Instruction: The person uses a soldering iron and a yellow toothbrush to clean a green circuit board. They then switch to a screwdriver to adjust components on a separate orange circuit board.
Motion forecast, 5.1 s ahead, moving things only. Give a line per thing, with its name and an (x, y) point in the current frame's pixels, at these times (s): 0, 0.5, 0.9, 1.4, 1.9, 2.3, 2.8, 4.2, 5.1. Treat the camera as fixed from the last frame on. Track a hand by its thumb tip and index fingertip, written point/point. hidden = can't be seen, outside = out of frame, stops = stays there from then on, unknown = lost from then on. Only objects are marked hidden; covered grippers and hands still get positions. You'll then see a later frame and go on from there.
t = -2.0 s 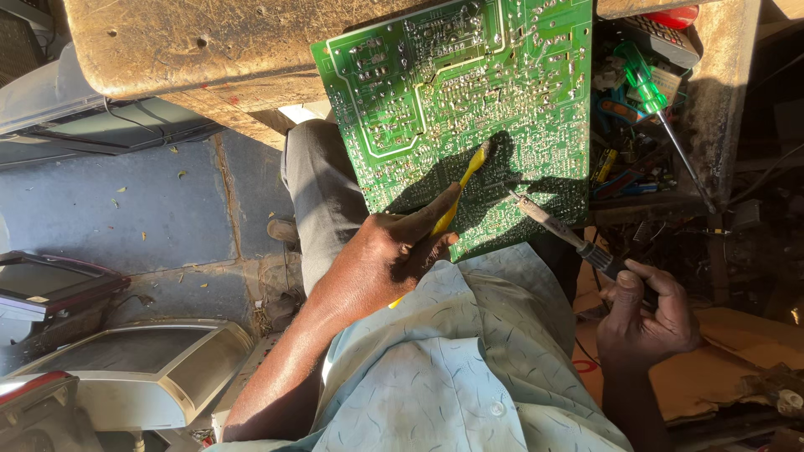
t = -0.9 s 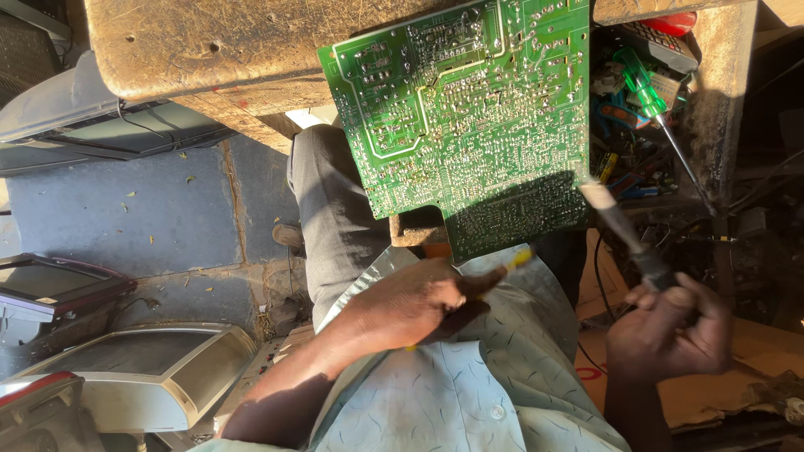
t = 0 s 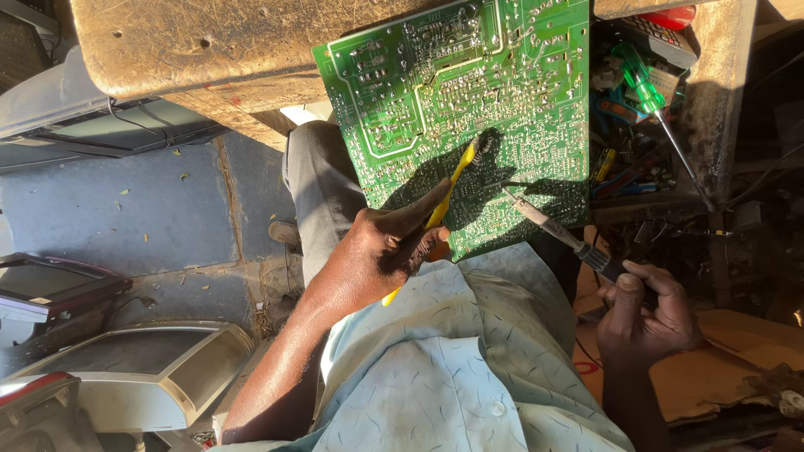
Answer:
yellow toothbrush: (436, 218) (440, 222) (455, 228) (474, 240) (457, 304) (439, 218) (442, 222) (460, 300) (442, 222)
soldering iron with black handle: (583, 249) (583, 248) (581, 246) (606, 245) (616, 244) (588, 252) (586, 251) (609, 246) (585, 252)
left hand: (443, 237)/(449, 178) (444, 242)/(452, 183) (459, 255)/(464, 190) (444, 265)/(483, 207) (432, 314)/(452, 311) (444, 236)/(450, 176) (450, 242)/(453, 182) (438, 305)/(463, 293) (450, 244)/(456, 193)
right hand: (630, 272)/(625, 271) (628, 271)/(626, 270) (623, 265)/(631, 261) (658, 279)/(649, 274) (661, 277)/(652, 274) (639, 276)/(629, 275) (634, 275)/(628, 272) (658, 277)/(647, 275) (631, 277)/(626, 274)

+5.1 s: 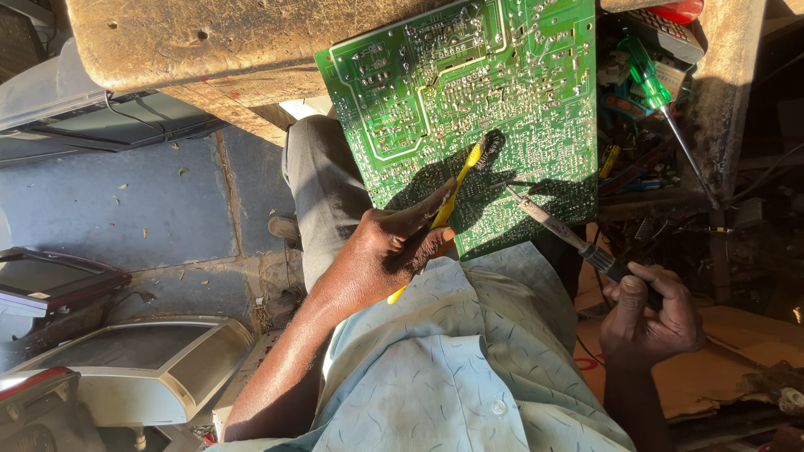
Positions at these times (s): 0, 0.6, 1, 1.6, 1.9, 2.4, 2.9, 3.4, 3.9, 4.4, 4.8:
yellow toothbrush: (442, 217) (444, 220) (461, 227) (474, 235) (462, 265) (438, 223) (439, 221) (451, 229) (472, 233) (463, 231) (432, 209)
soldering iron with black handle: (585, 249) (588, 246) (589, 244) (589, 245) (655, 237) (596, 249) (590, 249) (593, 243) (588, 249) (645, 245) (604, 249)
left hand: (450, 239)/(457, 189) (454, 243)/(456, 181) (467, 258)/(472, 194) (442, 263)/(481, 205) (449, 286)/(486, 266) (442, 243)/(452, 188) (444, 243)/(455, 190) (457, 252)/(463, 192) (456, 258)/(481, 204) (462, 254)/(490, 188) (435, 228)/(440, 203)
right hand: (632, 274)/(627, 271) (634, 266)/(632, 268) (637, 259)/(634, 262) (638, 266)/(633, 266) (704, 277)/(688, 275) (645, 277)/(638, 275) (639, 269)/(635, 269) (638, 260)/(640, 263) (632, 267)/(633, 267) (692, 280)/(679, 279) (652, 279)/(646, 278)

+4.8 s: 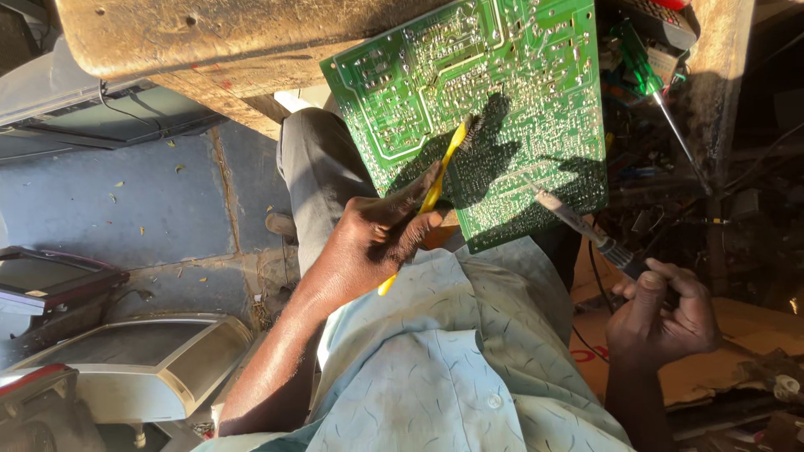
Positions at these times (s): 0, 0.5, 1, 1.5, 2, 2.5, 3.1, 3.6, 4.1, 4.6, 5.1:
yellow toothbrush: (428, 203) (443, 216) (455, 224) (464, 225) (472, 251) (454, 286) (440, 210) (447, 218) (461, 259) (459, 274) (431, 210)
soldering iron with black handle: (602, 242) (592, 246) (593, 244) (594, 244) (618, 239) (614, 238) (590, 243) (592, 240) (608, 261) (637, 234) (598, 246)
left hand: (432, 223)/(437, 197) (451, 237)/(461, 201) (463, 249)/(469, 185) (464, 250)/(477, 193) (460, 267)/(497, 217) (429, 292)/(450, 299) (449, 234)/(454, 185) (455, 242)/(459, 179) (452, 278)/(480, 258) (469, 284)/(501, 251) (437, 233)/(446, 177)
right hand: (650, 273)/(644, 271) (640, 268)/(636, 267) (639, 262)/(641, 266) (635, 257)/(636, 260) (668, 270)/(660, 267) (663, 269)/(654, 268) (635, 268)/(631, 267) (636, 257)/(642, 257) (674, 274)/(664, 279) (687, 272)/(675, 271) (646, 267)/(643, 265)

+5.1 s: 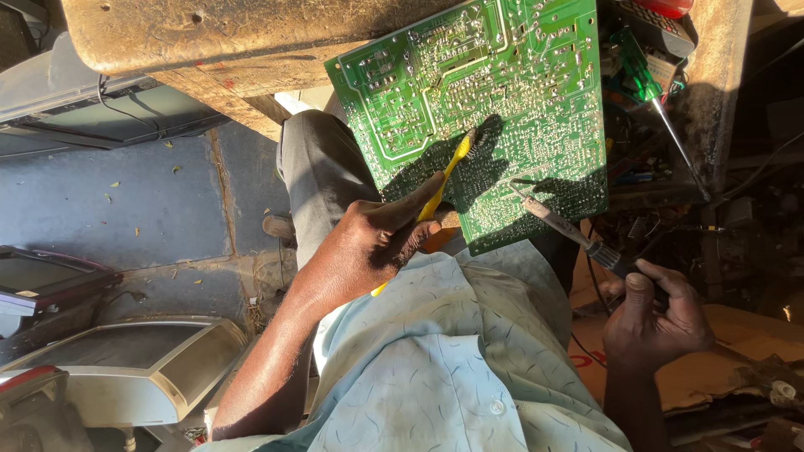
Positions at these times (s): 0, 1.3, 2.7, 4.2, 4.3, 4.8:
yellow toothbrush: (427, 210) (459, 249) (445, 225) (433, 215) (434, 214) (451, 226)
soldering iron with black handle: (592, 247) (665, 238) (584, 245) stops
left hand: (432, 233)/(442, 177) (455, 272)/(486, 224) (454, 247)/(457, 188) (439, 236)/(447, 179) (444, 235)/(449, 176) (458, 248)/(464, 189)
right hand: (638, 268)/(635, 267) (701, 275)/(689, 270) (631, 266)/(631, 266) (636, 268)/(632, 268) (636, 268)/(631, 267) (629, 261)/(630, 262)

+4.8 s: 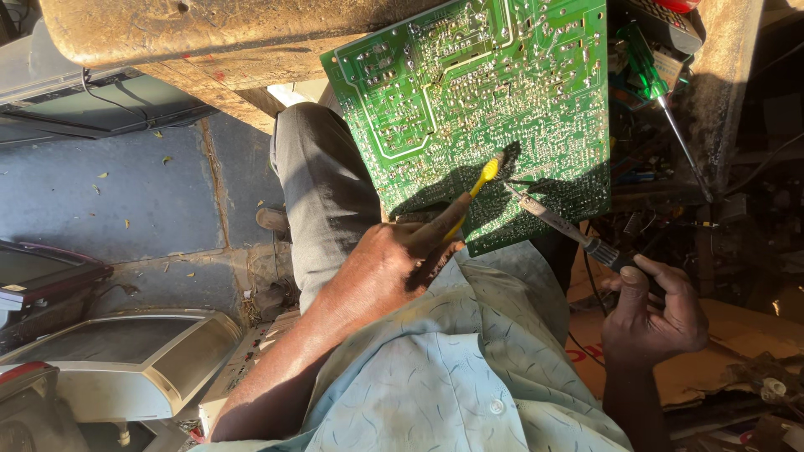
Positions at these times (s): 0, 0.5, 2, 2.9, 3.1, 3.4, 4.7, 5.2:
yellow toothbrush: (454, 226) (468, 234) (441, 217) (450, 220) (455, 227) (430, 207) (462, 231) (454, 223)
soldering iron with black handle: (588, 244) (592, 244) (588, 248) (656, 245) (623, 243) (593, 247) (586, 245) (627, 246)
left hand: (460, 248)/(469, 188) (432, 254)/(481, 199) (447, 241)/(451, 182) (446, 268)/(457, 184) (444, 274)/(449, 230) (424, 230)/(435, 176) (435, 253)/(475, 203) (448, 253)/(466, 196)
right hand: (634, 262)/(634, 263) (647, 268)/(641, 265) (636, 269)/(635, 269) (699, 277)/(687, 273) (669, 270)/(657, 270) (645, 272)/(638, 270) (634, 265)/(628, 267) (674, 277)/(661, 278)

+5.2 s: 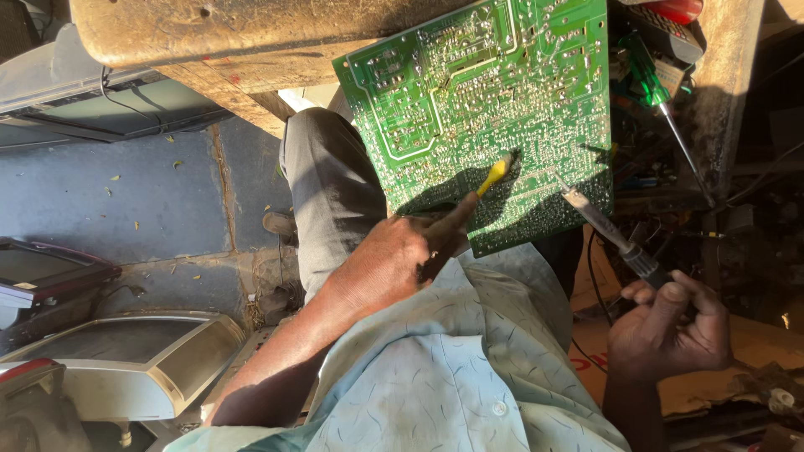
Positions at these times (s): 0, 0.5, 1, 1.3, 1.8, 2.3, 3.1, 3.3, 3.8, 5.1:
yellow toothbrush: (455, 223) (434, 222) (437, 223) (456, 222) (451, 224) (436, 227) (443, 219) (444, 219) (444, 219) (462, 233)
soldering iron with black handle: (627, 247) (585, 249) (586, 246) (583, 245) (672, 244) (605, 253) (599, 258) stops
left hand: (449, 253)/(466, 197) (434, 242)/(450, 186) (446, 246)/(455, 186) (452, 254)/(463, 194) (440, 257)/(465, 187) (447, 262)/(467, 213) (451, 241)/(457, 186) (451, 242)/(456, 190) (450, 244)/(454, 188) (470, 259)/(477, 198)
right hand: (674, 278)/(661, 279) (637, 271)/(632, 271) (635, 267)/(629, 266) (629, 264)/(626, 264) (714, 280)/(693, 278) (657, 276)/(648, 276) (649, 279)/(642, 279) stops

